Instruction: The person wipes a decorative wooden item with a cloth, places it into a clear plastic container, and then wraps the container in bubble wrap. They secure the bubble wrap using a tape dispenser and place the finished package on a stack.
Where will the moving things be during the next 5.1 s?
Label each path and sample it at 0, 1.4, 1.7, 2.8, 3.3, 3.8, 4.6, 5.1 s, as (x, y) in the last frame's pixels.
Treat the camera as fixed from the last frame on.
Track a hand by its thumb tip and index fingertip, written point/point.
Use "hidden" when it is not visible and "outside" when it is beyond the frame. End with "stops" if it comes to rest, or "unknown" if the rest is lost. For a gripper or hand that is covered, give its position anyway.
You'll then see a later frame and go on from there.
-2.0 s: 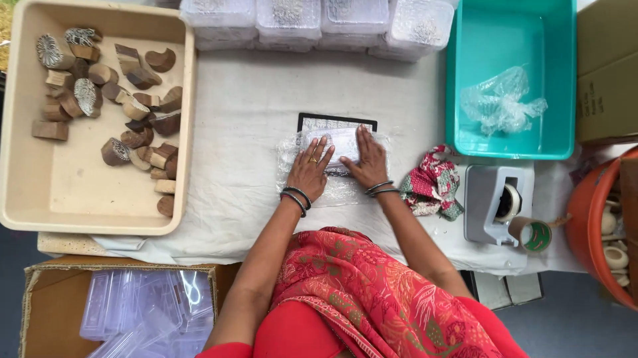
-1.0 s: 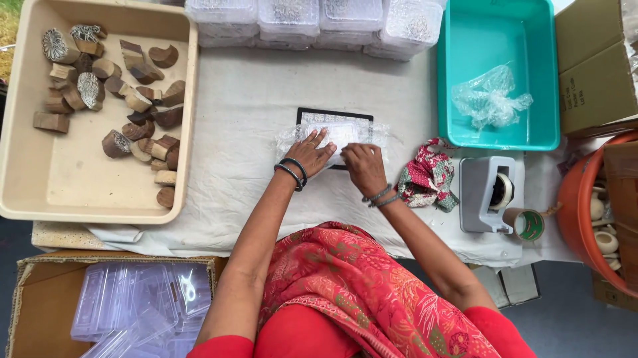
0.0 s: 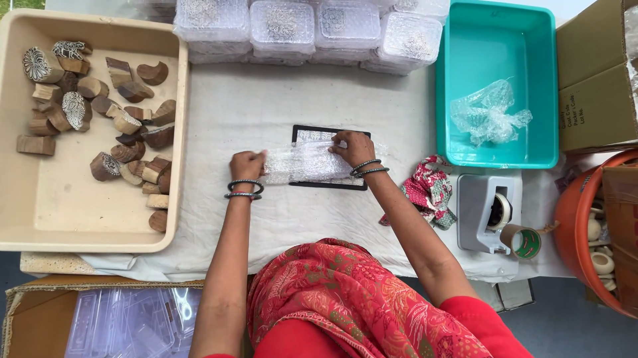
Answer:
left hand: (269, 151)/(261, 165) (332, 182)/(333, 155) (332, 183)/(334, 155) (325, 174)/(322, 145) (325, 174)/(322, 146) (325, 174)/(327, 146) (320, 162)/(319, 156) (239, 155)/(241, 152)
right hand: (329, 149)/(336, 142) (351, 155)/(350, 144) (351, 154)/(352, 142) (341, 160)/(343, 155) (346, 156)/(346, 150) (351, 161)/(350, 159) (345, 156)/(351, 154) (344, 154)/(351, 151)

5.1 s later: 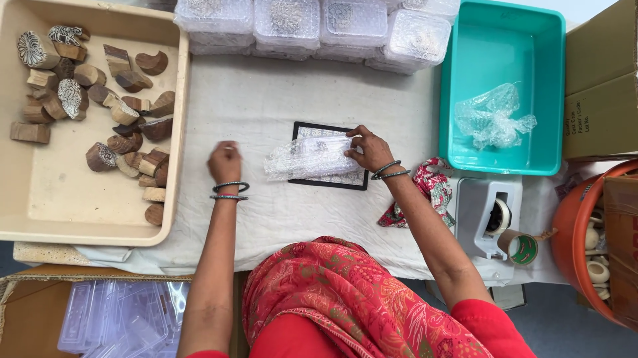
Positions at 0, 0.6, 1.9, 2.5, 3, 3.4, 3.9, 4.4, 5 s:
bubble wrap sheet: (317, 158) (321, 157) (323, 155) stops
strip of clear tape: hidden hidden hidden hidden hidden hidden (483, 241) (491, 242) (488, 259)
left hand: (238, 151)/(240, 148) (329, 178)/(328, 155) (323, 180)/(322, 153) (326, 184)/(324, 154) (323, 185)/(326, 155) (330, 185)/(326, 152) (333, 183)/(325, 155) (329, 183)/(324, 155) (323, 184)/(325, 154)
right hand: (345, 154)/(352, 151) (349, 151)/(357, 142) (331, 171)/(335, 147) (330, 172)/(351, 140) (347, 171)/(359, 145) (445, 224)/(449, 216) (483, 242)/(481, 243) (491, 244)/(490, 244) (487, 262)/(486, 265)

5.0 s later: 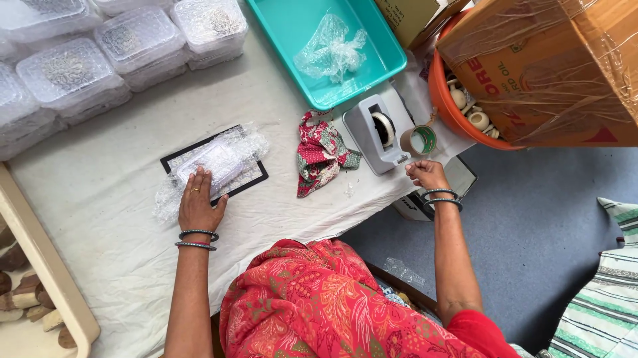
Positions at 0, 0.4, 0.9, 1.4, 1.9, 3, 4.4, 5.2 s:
strip of clear tape: (406, 163) (402, 157) (364, 145) (217, 158) (214, 160) hidden hidden hidden
left hand: (226, 196)/(208, 170) (226, 196)/(206, 169) (227, 195)/(209, 170) (226, 197)/(209, 170) (225, 198)/(207, 169) (229, 185)/(211, 161) (238, 165)/(237, 141) (233, 169)/(236, 143)
right hand: (406, 166)/(408, 168) (405, 161)/(409, 163) (365, 144)/(367, 144) (213, 154)/(221, 155) (214, 158)/(219, 154) (234, 182)/(220, 160) (257, 152)/(240, 146) (268, 128)/(268, 126)

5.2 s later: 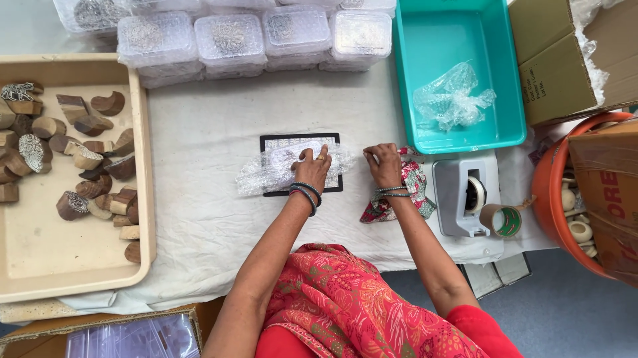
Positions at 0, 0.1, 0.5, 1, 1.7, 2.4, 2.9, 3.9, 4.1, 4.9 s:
right hand: (365, 153)/(365, 151) (364, 159)/(364, 158) (356, 174)/(357, 173) (362, 180)/(360, 183) (407, 239)/(404, 236) (441, 250)/(440, 250) (449, 252)/(452, 247) (443, 240)/(450, 235) (388, 194)/(392, 185) (338, 175)/(339, 161)

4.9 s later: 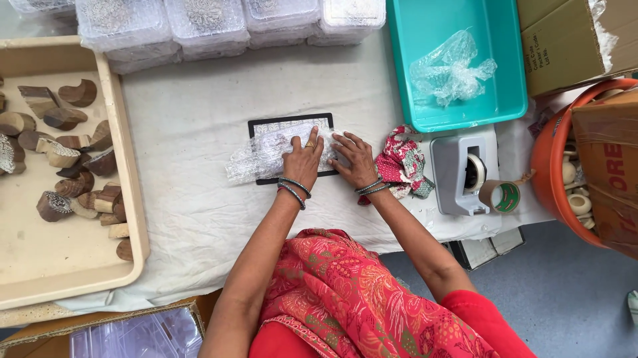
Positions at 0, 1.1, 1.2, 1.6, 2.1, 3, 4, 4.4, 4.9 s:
left hand: (311, 158)/(320, 134) (310, 162)/(322, 137) (308, 165)/(317, 137) (308, 167)/(317, 141) (306, 167)/(317, 142) (302, 153)/(304, 131) (307, 174)/(304, 150) stops
right hand: (331, 161)/(331, 146) (333, 131)/(336, 128) (333, 130)/(336, 127) (334, 126)/(334, 120) (332, 118)/(341, 127) (313, 149)/(308, 138) (313, 152)/(300, 133) (317, 141)/(304, 123) (315, 145)/(292, 125)

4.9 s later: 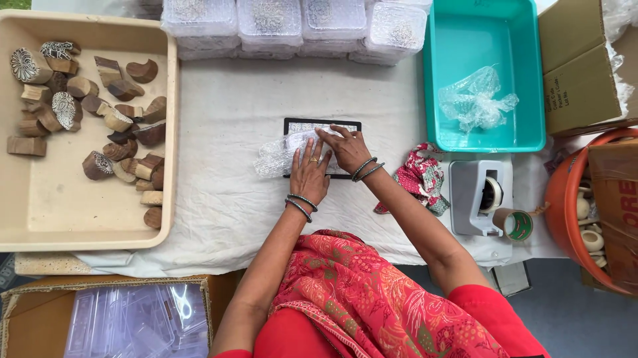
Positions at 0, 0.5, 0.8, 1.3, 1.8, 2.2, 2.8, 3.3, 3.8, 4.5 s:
right hand: (337, 149)/(319, 128) (336, 150)/(323, 117) (336, 149)/(325, 117) (348, 156)/(352, 126) (438, 261)/(439, 257) (450, 231)/(455, 216) (513, 295)/(517, 292) (449, 244)/(449, 241) (495, 242)/(503, 241) (542, 300)/(550, 295)

